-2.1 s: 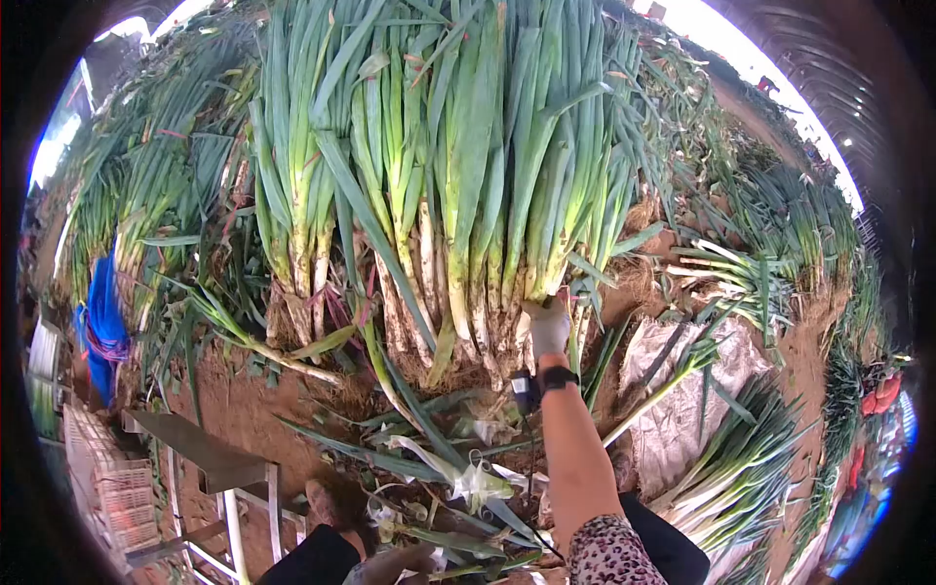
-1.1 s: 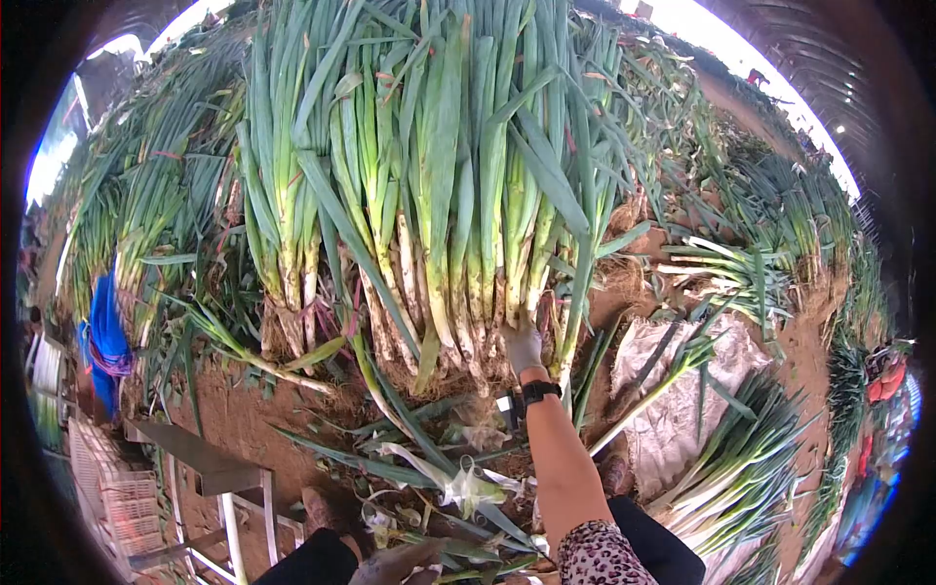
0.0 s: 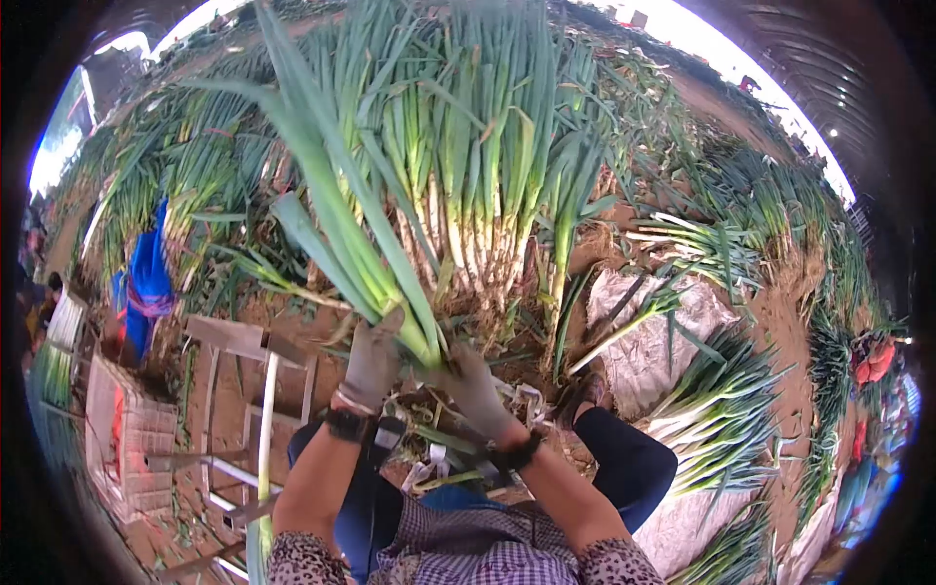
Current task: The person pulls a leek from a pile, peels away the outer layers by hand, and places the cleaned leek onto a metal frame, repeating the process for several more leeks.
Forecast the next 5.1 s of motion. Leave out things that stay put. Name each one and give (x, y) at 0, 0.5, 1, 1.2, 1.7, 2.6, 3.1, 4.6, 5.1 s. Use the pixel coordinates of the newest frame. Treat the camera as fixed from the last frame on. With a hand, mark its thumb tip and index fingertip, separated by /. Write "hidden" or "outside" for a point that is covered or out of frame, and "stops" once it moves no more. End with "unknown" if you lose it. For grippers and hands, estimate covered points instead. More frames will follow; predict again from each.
thick leek with long leaves: (398, 314) (366, 332) (341, 319) (339, 320) (314, 312) (347, 311) (331, 313) stops
left hand: (399, 310)/(403, 297) (355, 321)/(359, 313) (320, 300)/(323, 291) (324, 307)/(331, 297) (283, 297)/(288, 293) (332, 319)/(329, 297) (302, 302)/(304, 294) (320, 317)/(316, 300) (319, 314)/(317, 300)
right hand: (432, 369)/(435, 351) (403, 356)/(397, 354) (433, 389)/(435, 364) (349, 355)/(351, 328) (429, 427)/(437, 400) (361, 355)/(365, 335) (472, 418)/(477, 392) (375, 385)/(379, 376) (371, 375)/(370, 363)

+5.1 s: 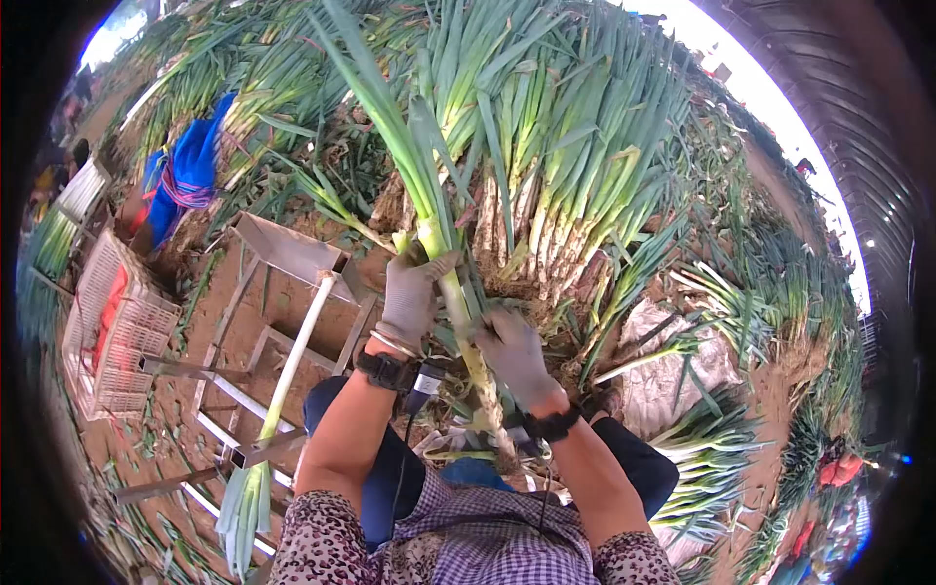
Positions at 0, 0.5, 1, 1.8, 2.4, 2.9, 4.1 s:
thick leek with long leaves: (439, 256) (431, 258) (424, 253) (423, 265) (387, 264) (404, 257) (434, 254)
left hand: (453, 255)/(447, 240) (437, 240)/(434, 233) (418, 225)/(429, 219) (438, 237)/(440, 239) (372, 217)/(367, 216) (383, 210)/(386, 218) (392, 208)/(405, 208)
right hand: (478, 333)/(482, 321) (497, 393)/(503, 382) (484, 318)/(494, 305) (482, 365)/(490, 356) (589, 463)/(589, 449) (532, 387)/(522, 378) (605, 420)/(607, 411)

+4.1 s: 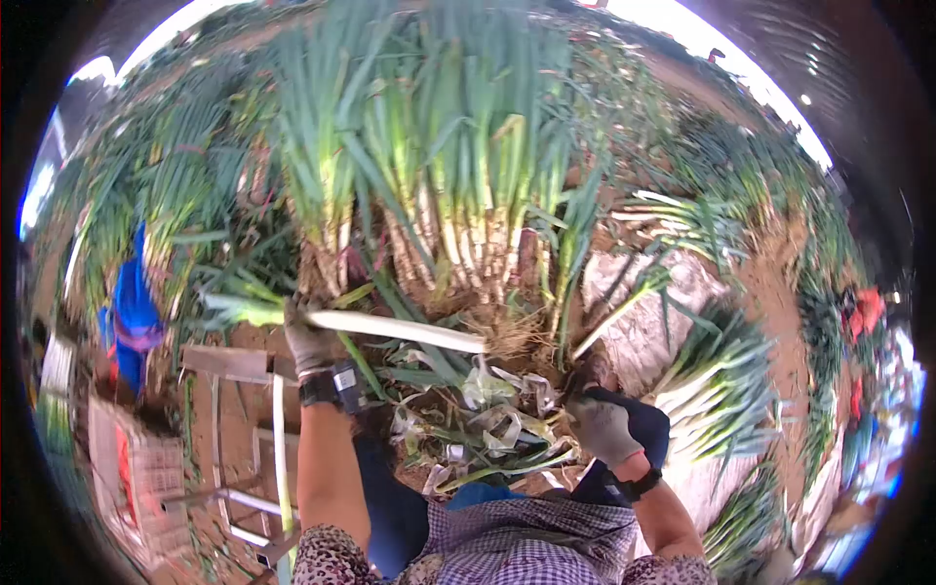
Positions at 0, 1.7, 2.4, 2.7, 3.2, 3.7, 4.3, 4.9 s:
thick leek with long leaves: (344, 320) (709, 367) hidden hidden hidden hidden hidden hidden
large leek with a bent leaf: hidden hidden hidden (422, 194) (420, 196) (413, 203) (460, 329) (367, 364)
left hand: (287, 297)/(300, 291) (440, 325)/(441, 324) (409, 334)/(412, 323) (408, 341)/(413, 332) (396, 343)/(400, 336) (398, 337)/(403, 322) (423, 313)/(448, 306) (344, 349)/(351, 337)
right hand: (567, 416)/(568, 404) (662, 335)/(660, 331) (441, 263)/(445, 246) (392, 283)/(399, 269) (421, 257)/(425, 239) (419, 273)/(417, 272) (552, 472)/(535, 454) (389, 401)/(391, 366)

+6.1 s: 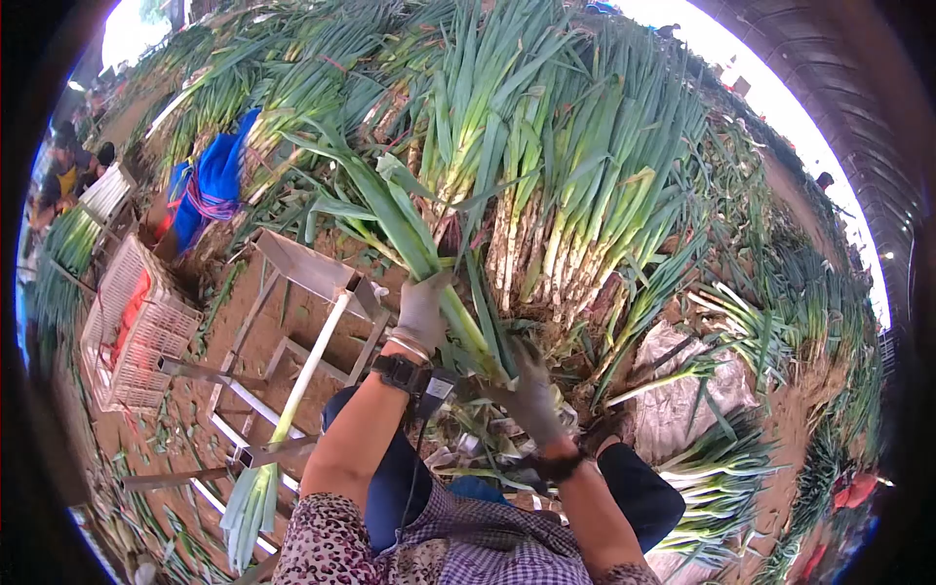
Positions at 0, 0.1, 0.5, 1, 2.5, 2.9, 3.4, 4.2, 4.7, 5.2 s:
large leek with a bent leaf: (443, 297) (456, 280) (450, 275) (416, 277) (441, 249) (458, 279) (460, 277) (433, 276) (424, 282) (412, 278)
left hand: (449, 273)/(448, 266) (456, 263)/(457, 255) (445, 269)/(445, 258) (413, 251)/(421, 253) (423, 233)/(433, 230) (430, 247)/(440, 230) (426, 260)/(422, 238) (413, 268)/(420, 259) (402, 262)/(405, 261) (391, 261)/(394, 259)
right hand: (488, 378)/(512, 341) (475, 349)/(494, 324) (518, 406)/(524, 401) (477, 411)/(481, 404) (587, 381)/(596, 352) (466, 277)/(482, 234) (449, 284)/(459, 236) (529, 290)/(528, 273) (516, 326)/(524, 325) (512, 312)/(510, 308)

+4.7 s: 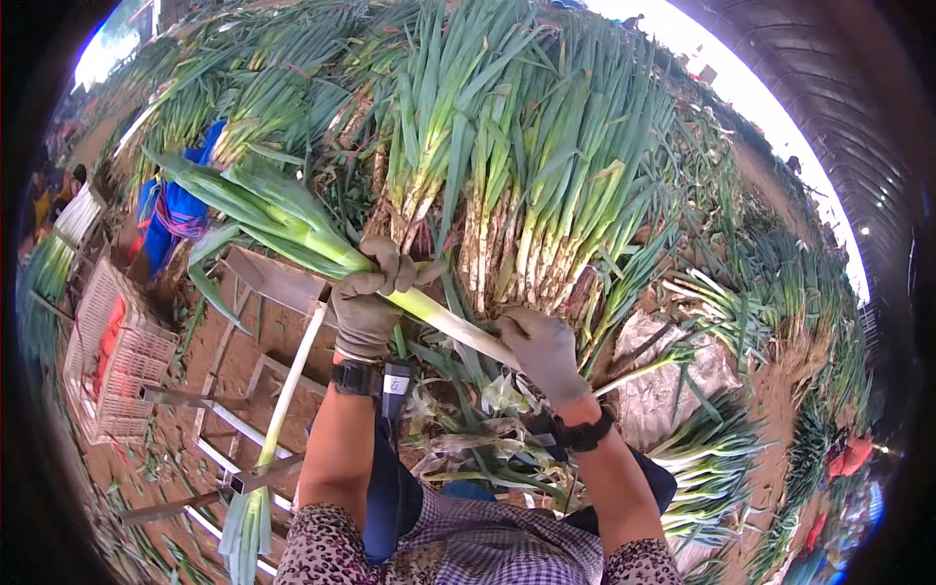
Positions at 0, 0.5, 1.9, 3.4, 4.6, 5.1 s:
large leek with a bent leaf: (398, 294) (390, 290) (415, 267) (426, 266) (698, 331) hidden
left hand: (375, 277)/(377, 275) (364, 276)/(366, 274) (402, 249)/(406, 248) (411, 251)/(408, 254) (635, 499)/(671, 454) unknown
right hand: (494, 332)/(502, 330) (490, 318)/(487, 313) (570, 335)/(583, 324) (645, 354)/(631, 354) (769, 463)/(708, 409) (816, 346)/(737, 250)

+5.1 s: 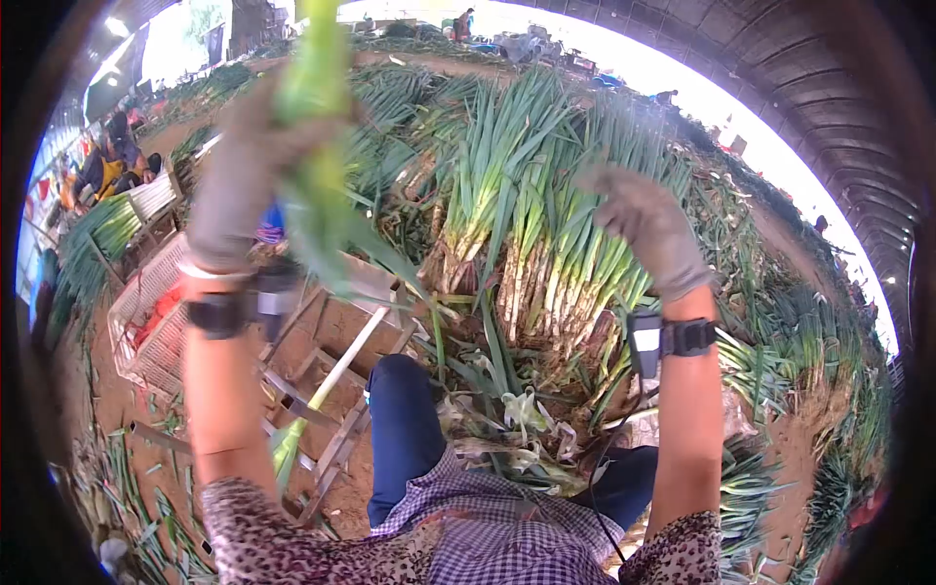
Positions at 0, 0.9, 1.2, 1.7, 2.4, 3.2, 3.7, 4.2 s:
large leek with a bent leaf: (319, 73) (312, 421) (327, 430) (338, 401) (328, 409) stops
leek with dirty outer skin: hidden hidden hidden hidden (547, 248) (550, 233) (555, 207) (573, 274)
left hand: (331, 124)/(341, 97) (295, 414)/(291, 410) (299, 416)/(304, 416) (316, 404)/(313, 399) (273, 326)/(263, 312) (499, 312)/(507, 303) (504, 315)/(510, 305) (541, 310)/(548, 312)
right hand: (620, 183)/(592, 172) (546, 377)/(536, 361) (514, 394)/(499, 379) (395, 344)/(392, 331) (432, 320)/(427, 319) (528, 283)/(545, 281) (538, 261)/(531, 264) (571, 397)/(566, 401)

